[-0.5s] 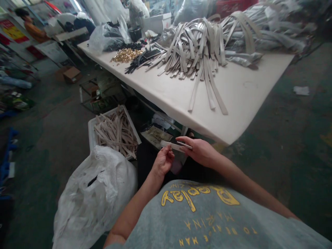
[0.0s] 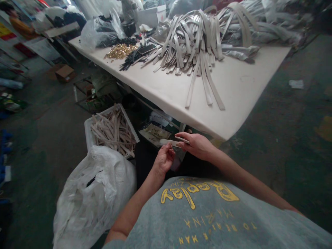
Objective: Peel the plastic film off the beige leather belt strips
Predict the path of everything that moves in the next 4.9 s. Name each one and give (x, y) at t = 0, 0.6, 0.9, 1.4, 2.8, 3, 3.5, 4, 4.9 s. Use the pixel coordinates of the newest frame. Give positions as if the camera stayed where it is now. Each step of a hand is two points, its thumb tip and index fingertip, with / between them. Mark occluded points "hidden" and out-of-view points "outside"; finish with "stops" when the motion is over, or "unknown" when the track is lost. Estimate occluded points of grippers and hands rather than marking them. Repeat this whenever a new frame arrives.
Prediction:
bunch of beige leather belt strips: (177, 143) (179, 146) (177, 146) (179, 145) (152, 149) (168, 174) (182, 150) (178, 146) (179, 141)
clear plastic film sleeve: (165, 142) (171, 146) (166, 147) (171, 146) (152, 149) (168, 174) (182, 161) (174, 159) hidden
left hand: (170, 143)/(168, 144) (178, 147)/(175, 147) (178, 147)/(175, 147) (177, 147)/(174, 146) (128, 121)/(130, 119) (159, 139)/(162, 140) (184, 147)/(185, 139) (160, 145)/(158, 143) (194, 168)/(194, 157)
right hand: (176, 144)/(174, 138) (181, 147)/(177, 141) (182, 147)/(177, 140) (180, 146)/(176, 140) (195, 164)/(192, 172) (188, 135)/(181, 140) (183, 138)/(176, 141) (185, 135)/(180, 136) (163, 134)/(161, 142)

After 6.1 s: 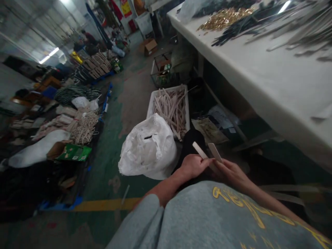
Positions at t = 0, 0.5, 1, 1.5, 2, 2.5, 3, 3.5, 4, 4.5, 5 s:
bunch of beige leather belt strips: (207, 155) (210, 156) (224, 147) (258, 126) (248, 126) (263, 125) (248, 167) (240, 166) (245, 161) (245, 159) (253, 160)
clear plastic film sleeve: hidden (149, 154) (174, 134) (232, 164) (238, 164) (237, 148) (214, 139) (214, 138) (217, 140) (229, 146) (229, 148)
left hand: (212, 160)/(209, 169) (152, 156)/(149, 156) (177, 133)/(174, 128) (245, 156)/(237, 138) (239, 177)/(238, 176) (238, 162)/(230, 162) (211, 135)/(215, 137) (214, 138)/(217, 140) (227, 148)/(230, 148) (239, 155)/(241, 155) (243, 158)/(242, 158)
right hand: (213, 162)/(208, 164) (214, 162)/(211, 169) (228, 152)/(215, 160) (264, 136)/(242, 140) (258, 134)/(240, 139) (264, 130)/(246, 134) (267, 181)/(261, 187) (253, 176)/(248, 182) (260, 170)/(250, 155) (256, 165)/(247, 150) (262, 164)/(250, 156)

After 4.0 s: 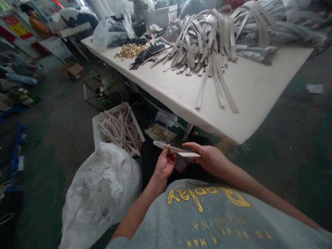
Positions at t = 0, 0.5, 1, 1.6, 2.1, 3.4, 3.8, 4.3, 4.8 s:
bunch of beige leather belt strips: (180, 151) (180, 150) (184, 148) (188, 150) (187, 151) (190, 149) (195, 152) (194, 165) (166, 145)
clear plastic film sleeve: (160, 145) (168, 145) (170, 146) (171, 146) (173, 145) (179, 145) (178, 144) (183, 146) (166, 145)
left hand: (168, 147)/(170, 146) (177, 148)/(177, 148) (180, 149)/(179, 150) (181, 148)/(179, 150) (183, 149)/(180, 149) (184, 147)/(181, 148) (180, 147)/(177, 147) (184, 150)/(185, 149) (132, 116)/(136, 114)
right hand: (188, 154)/(180, 146) (185, 152)/(178, 143) (187, 150)/(181, 147) (194, 151)/(186, 143) (195, 152)/(185, 142) (192, 150)/(184, 145) (198, 153)/(190, 146) (195, 158)/(187, 156) (208, 170)/(208, 177)

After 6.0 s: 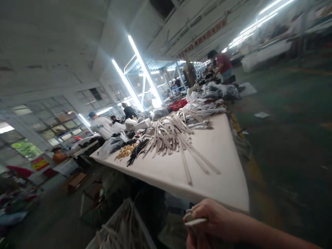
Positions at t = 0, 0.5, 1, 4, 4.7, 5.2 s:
bunch of beige leather belt strips: (195, 221) (199, 216) outside (182, 227) outside (193, 231)
clear plastic film sleeve: hidden (201, 231) (160, 245) hidden hidden hidden
right hand: (192, 229)/(201, 241) (194, 223)/(195, 229) (210, 247)/(195, 239) (175, 238)/outside outside (186, 244)/outside

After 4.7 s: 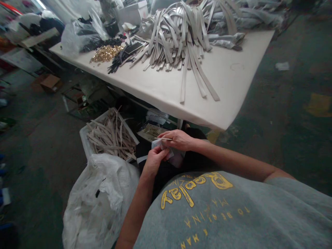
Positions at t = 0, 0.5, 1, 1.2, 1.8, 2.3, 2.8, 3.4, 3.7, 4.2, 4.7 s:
bunch of beige leather belt strips: (166, 140) (174, 132) (166, 144) (169, 144) (186, 127) (188, 140) (183, 141) (181, 140) (185, 140) (183, 146) (177, 150)
clear plastic film sleeve: (155, 147) (153, 143) (150, 140) (155, 138) (167, 118) (169, 137) (168, 140) (163, 138) (167, 139) (175, 139) (177, 150)
left hand: (169, 149)/(168, 149) (160, 143)/(159, 145) (156, 137)/(158, 140) (165, 140)/(166, 141) (186, 128)/(187, 130) (174, 138)/(175, 139) (174, 140)/(175, 142) (167, 139)/(166, 139) (168, 139)/(170, 140) (173, 140)/(174, 140) (146, 131)/(152, 128)
right hand: (163, 141)/(163, 147) (167, 137)/(168, 146) (163, 153)/(168, 161) (165, 153)/(169, 161) (202, 135)/(194, 124) (193, 140)/(185, 128) (187, 139)/(179, 130) (187, 141)/(179, 132) (198, 139)/(189, 135) (186, 145)/(178, 145) (202, 160)/(202, 166)

